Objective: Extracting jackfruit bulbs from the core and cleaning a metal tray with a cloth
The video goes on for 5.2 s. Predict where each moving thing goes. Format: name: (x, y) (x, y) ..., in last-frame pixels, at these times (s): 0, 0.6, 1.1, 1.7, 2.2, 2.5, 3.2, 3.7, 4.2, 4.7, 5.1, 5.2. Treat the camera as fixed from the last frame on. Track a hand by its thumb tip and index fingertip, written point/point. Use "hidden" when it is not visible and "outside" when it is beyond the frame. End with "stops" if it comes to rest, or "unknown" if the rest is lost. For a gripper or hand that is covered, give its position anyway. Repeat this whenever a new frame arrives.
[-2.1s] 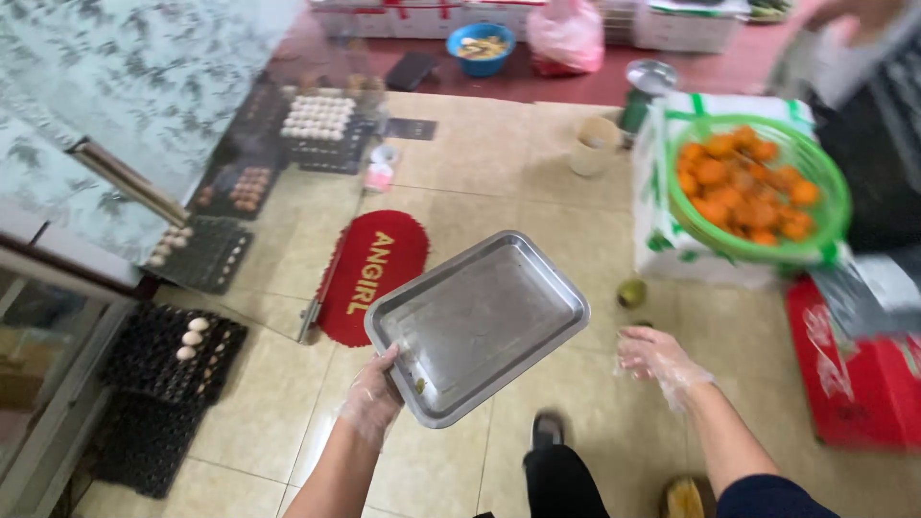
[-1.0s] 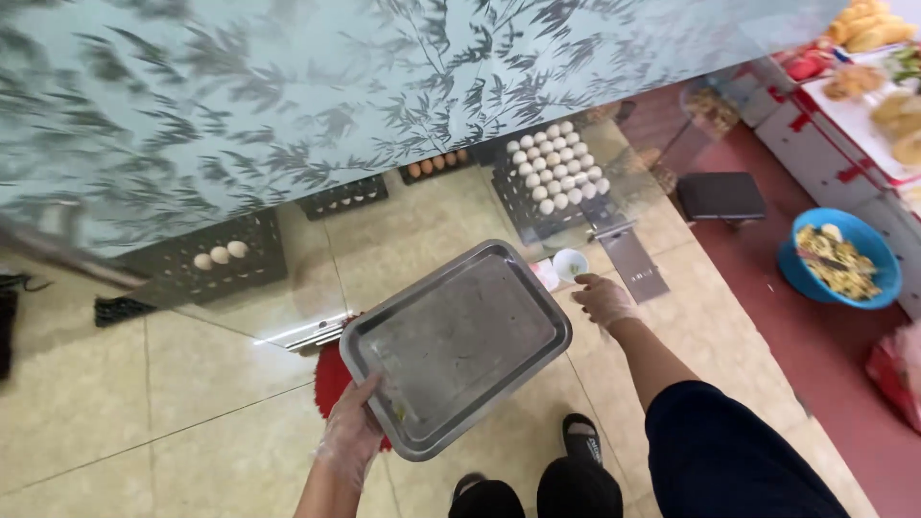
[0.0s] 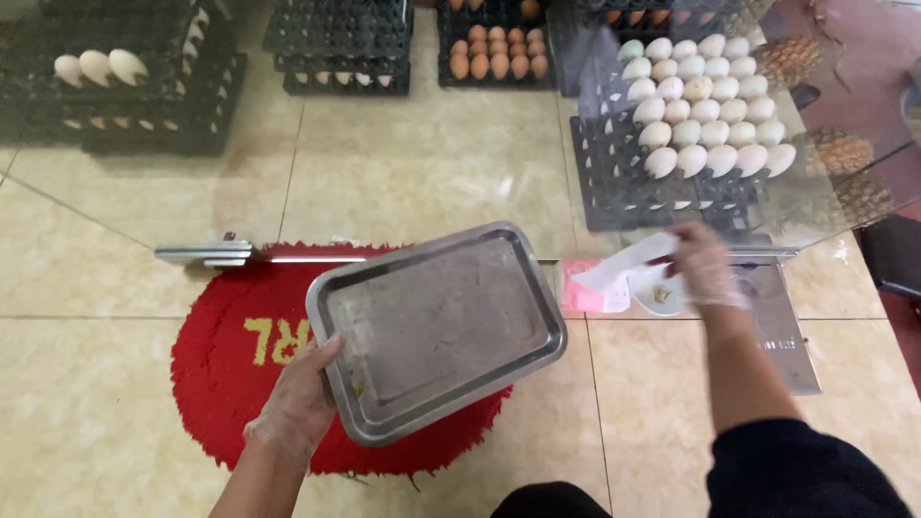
small metal tray: (436, 332) (423, 333) (361, 332) outside hidden hidden hidden hidden hidden hidden hidden hidden
white paper tissue: (627, 262) (607, 254) (397, 277) hidden hidden hidden hidden hidden hidden hidden hidden hidden
left hand: (339, 334)/(351, 332) (323, 335)/(336, 330) (228, 372)/(250, 362) unknown
right hand: (669, 256)/(663, 235) (626, 241)/(631, 242) (392, 174)/(395, 194) unknown

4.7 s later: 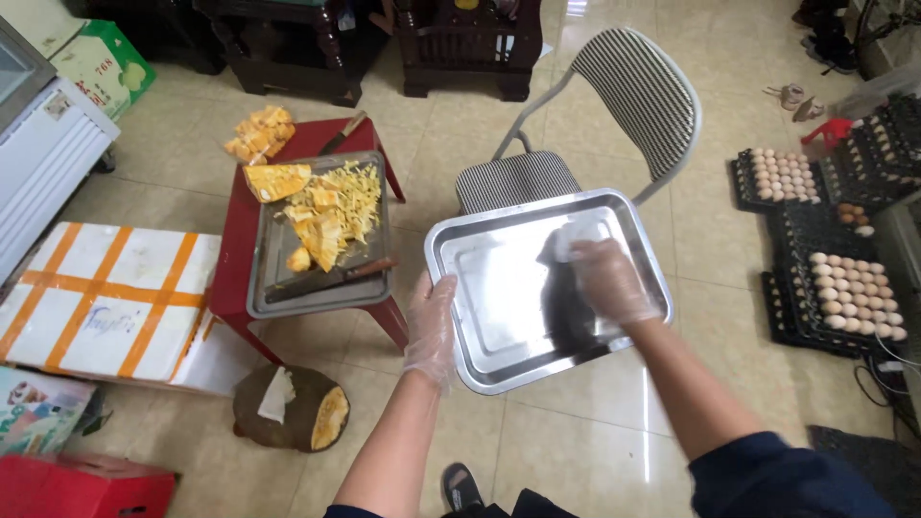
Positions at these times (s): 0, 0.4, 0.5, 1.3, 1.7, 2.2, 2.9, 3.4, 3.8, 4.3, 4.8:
small metal tray: (547, 288) (444, 224) (437, 215) (426, 143) (387, 129) (322, 99) (256, 86) (198, 84) (213, 112) (229, 159) (243, 223)
white paper tissue: (574, 242) (444, 260) (469, 233) (421, 105) (463, 112) (355, 150) (288, 151) (245, 103) (244, 82) (237, 93) (372, 186)
left hand: (470, 275)/(453, 261) (375, 220)/(359, 218) (364, 219)/(347, 220) (366, 159)/(353, 155) (337, 150)/(308, 147) (278, 113)/(245, 111) (207, 112)/(179, 120) (180, 140)/(160, 160) (202, 157)/(181, 169) (229, 191)/(216, 212) (253, 246)/(249, 268)
right hand: (571, 270)/(565, 253) (447, 256)/(429, 242) (455, 233)/(441, 225) (435, 104)/(422, 95) (449, 126)/(456, 122) (359, 151)/(351, 143) (288, 163)/(271, 166) (251, 120)/(248, 114) (252, 89)/(247, 81) (235, 88)/(220, 80) (367, 179)/(356, 182)

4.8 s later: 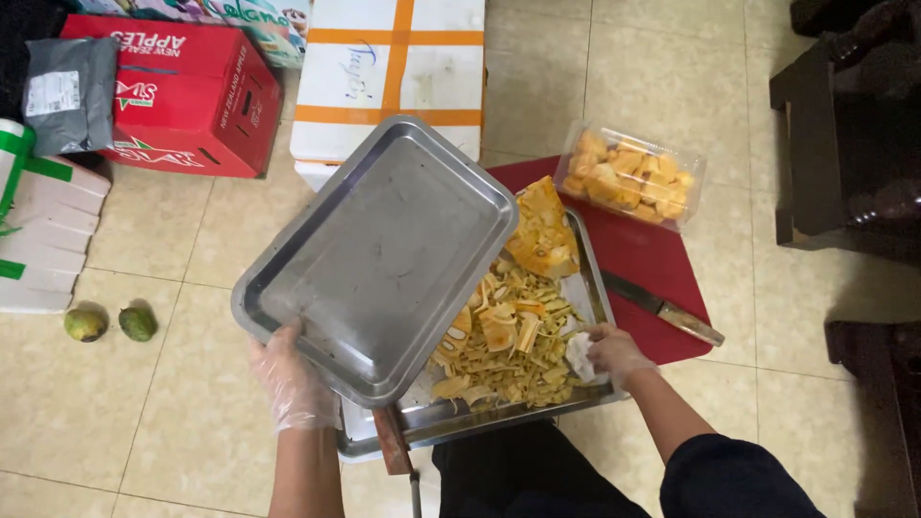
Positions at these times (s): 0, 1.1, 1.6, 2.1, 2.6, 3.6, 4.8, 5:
small metal tray: (376, 260) (456, 310) (533, 289) (621, 312) (710, 352) (685, 330) (676, 323) (676, 323)
small knife with light wooden handle: (658, 307) (658, 304) (629, 317) hidden hidden hidden hidden hidden
clear plastic box of jackfruit bulbs: (630, 176) (630, 176) (630, 176) (630, 176) (630, 176) (630, 176) (622, 160) (619, 160)
left hand: (307, 307)/(284, 302) (391, 329)/(362, 323) (456, 343)/(442, 315) (562, 357)/(527, 333) (631, 426)/(622, 404) (604, 420)/(605, 413) unknown
right hand: (587, 353)/(583, 333) (644, 337)/(644, 314) (641, 355)/(639, 324) (679, 327)/(655, 330) (748, 323)/(743, 319) (707, 298)/(719, 287) (675, 154)/(689, 126) (708, 164)/(733, 141)

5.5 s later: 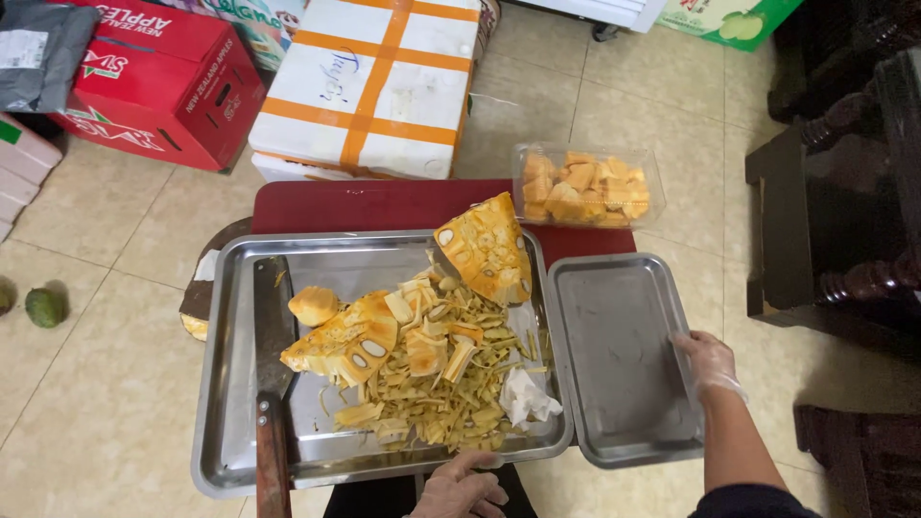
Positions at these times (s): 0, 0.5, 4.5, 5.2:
round yellow jackfruit bulb: (314, 305) (314, 305) (314, 305) (304, 281)
left hand: (496, 473)/(500, 461) (475, 490)/(484, 473) unknown
right hand: (673, 336)/(687, 334) (629, 300)/(635, 291) (315, 315)/(323, 288) (288, 264)/(284, 263)

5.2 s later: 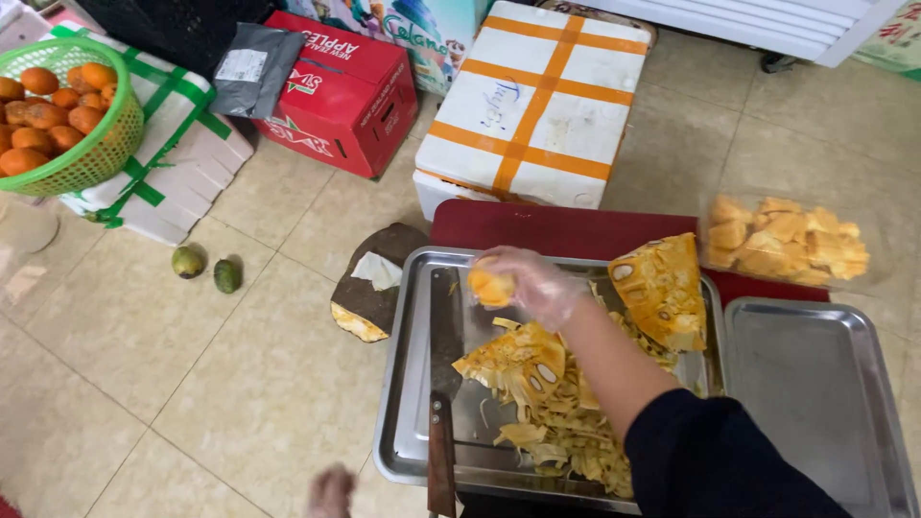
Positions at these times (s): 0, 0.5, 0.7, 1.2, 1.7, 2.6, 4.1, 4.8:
round yellow jackfruit bulb: (491, 283) (805, 322) (787, 342) (758, 327) (788, 350) stops
jackfruit bulb with pale fibres: (631, 396) (631, 396) (631, 396) (631, 396) (628, 391) (627, 405) (613, 411) (619, 402)
left hand: (340, 467)/(344, 471) (486, 348)/(475, 320) (524, 369)/(530, 360) (492, 384)/(479, 356) (550, 377)/(542, 348) (622, 397)/(621, 362) (609, 404)/(600, 375) (618, 389)/(608, 362)
right hand: (480, 266)/(473, 264) (782, 315)/(801, 283) (757, 349)/(790, 298) (750, 339)/(749, 283) (638, 365)/(651, 377) (645, 392)/(632, 368) (649, 369)/(647, 344) (628, 376)/(627, 376)

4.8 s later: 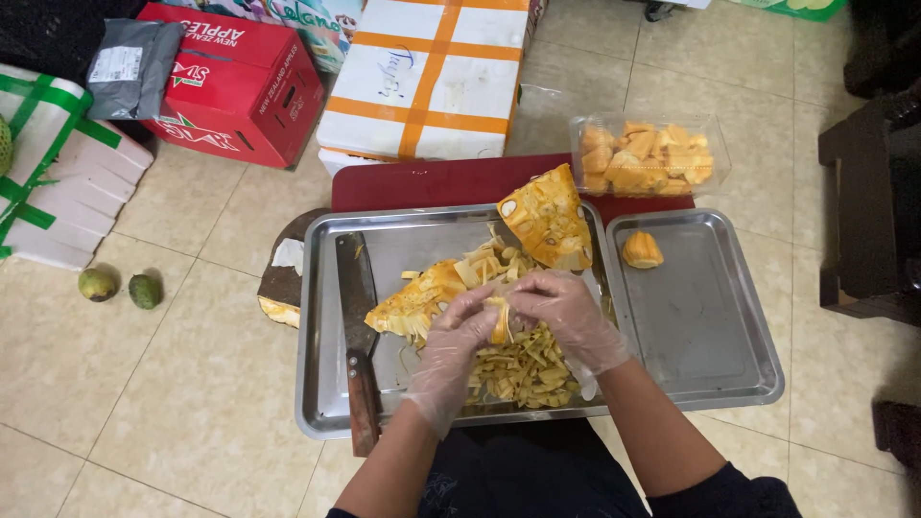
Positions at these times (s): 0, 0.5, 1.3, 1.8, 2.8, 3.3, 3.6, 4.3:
jackfruit bulb with pale fibres: (498, 319) (501, 322) (505, 305) (498, 312) (471, 295) (477, 299) (479, 303) (486, 315)
left hand: (498, 310)/(494, 290) (491, 304)/(488, 290) (505, 308)/(498, 295) (501, 313)/(491, 301) (467, 285)/(453, 286) (476, 293)/(464, 290) (477, 299)/(465, 294) (501, 323)/(492, 298)
right hand: (506, 297)/(507, 298) (517, 302)/(515, 297) (513, 301)/(516, 295) (506, 310)/(509, 302) (487, 312)/(490, 304) (490, 310)/(500, 314) (494, 308)/(502, 312) (530, 292)/(529, 274)

